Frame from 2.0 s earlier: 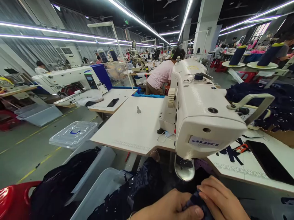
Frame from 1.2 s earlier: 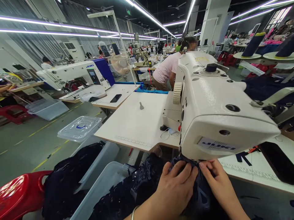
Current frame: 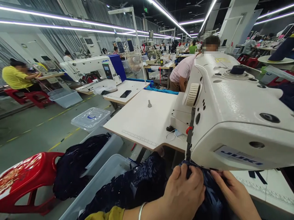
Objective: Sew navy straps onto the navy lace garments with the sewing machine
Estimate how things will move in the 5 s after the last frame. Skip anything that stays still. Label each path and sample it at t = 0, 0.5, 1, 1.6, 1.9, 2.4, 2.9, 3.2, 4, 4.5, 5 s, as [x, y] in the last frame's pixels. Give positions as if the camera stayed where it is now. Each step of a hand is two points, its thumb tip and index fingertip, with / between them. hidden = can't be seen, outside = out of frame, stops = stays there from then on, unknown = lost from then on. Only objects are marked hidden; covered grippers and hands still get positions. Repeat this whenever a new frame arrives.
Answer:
navy lace garment: [210, 194] [226, 198] [209, 196] [196, 188] [187, 186] [192, 184] [198, 191] [195, 183] [196, 181] [199, 186] [200, 187]
left hand: [204, 185]/[200, 169] outside/[204, 172] [184, 182]/[186, 166] [178, 184]/[186, 169] [160, 177]/[171, 158] [184, 178]/[195, 175] [191, 185]/[199, 174] [181, 173]/[188, 163] [186, 176]/[190, 174] [189, 180]/[200, 175] [187, 180]/[197, 172]

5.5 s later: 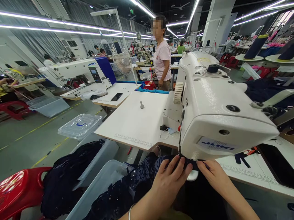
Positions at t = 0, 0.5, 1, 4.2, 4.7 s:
navy lace garment: [193, 181] [193, 182] [194, 183] [202, 199] [189, 204]
left hand: [182, 175]/[190, 166] [183, 176]/[191, 167] [183, 176]/[190, 166] [144, 153]/[143, 151] [185, 179]/[188, 182]

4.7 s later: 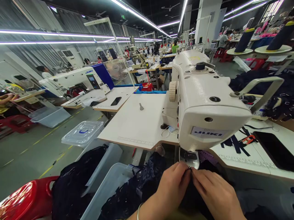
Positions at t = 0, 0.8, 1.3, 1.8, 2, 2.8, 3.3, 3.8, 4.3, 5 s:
navy lace garment: [191, 193] [193, 190] [196, 193] [196, 193] [199, 193] [195, 191] [196, 193] [199, 196] [200, 198] [204, 203]
left hand: [186, 171]/[189, 173] [186, 171]/[190, 173] [190, 180]/[194, 173] [189, 175]/[191, 177] [193, 178]/[195, 175] [188, 180]/[190, 177] [195, 183]/[193, 182] [193, 186]/[195, 189] [195, 187]/[197, 184] [197, 190]/[198, 183]
right hand: [198, 175]/[191, 172] [199, 174]/[196, 169] [200, 178]/[194, 171] [200, 179]/[192, 171] [203, 173]/[198, 174] [200, 184]/[199, 191] [196, 178]/[196, 185] [196, 180]/[194, 179] [198, 178]/[194, 177] [203, 190]/[204, 198]

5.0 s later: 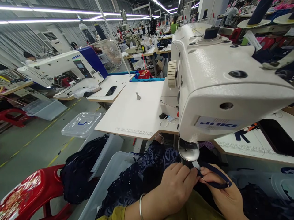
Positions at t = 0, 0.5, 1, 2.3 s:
navy lace garment: [202, 191] [203, 188] [197, 167] [201, 167]
left hand: [196, 179]/[197, 172] [200, 179]/[196, 178] [192, 164]/[197, 156] [195, 160]/[193, 146]
right hand: [202, 178]/[203, 185] [202, 174]/[202, 179] [194, 147]/[196, 147] [195, 136]/[190, 137]

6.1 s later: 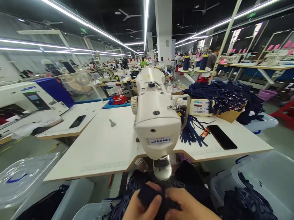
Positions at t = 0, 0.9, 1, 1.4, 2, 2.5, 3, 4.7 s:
navy lace garment: [158, 200] [171, 187] [172, 186] [171, 187] [171, 188] [172, 188] [171, 188] [184, 198]
left hand: [160, 194]/[161, 195] [166, 182]/[164, 172] [165, 182]/[165, 170] [165, 182]/[165, 169] [165, 182]/[164, 169] [165, 183]/[164, 169] [165, 183]/[160, 169] [161, 194]/[163, 194]
right hand: outside/[157, 201] [172, 160]/[175, 163] [174, 160]/[173, 158] [169, 162]/[169, 166] [169, 160]/[169, 165] [170, 161]/[169, 166] [170, 160]/[170, 164] [190, 184]/[196, 189]

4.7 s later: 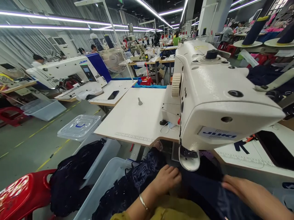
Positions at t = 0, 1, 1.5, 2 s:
navy lace garment: [204, 191] [230, 191] stops
left hand: [178, 176]/[180, 176] [181, 157]/[180, 152] unknown
right hand: [213, 181]/[219, 188] [197, 171]/[191, 172] [204, 176]/[189, 174] [259, 157]/[245, 151]

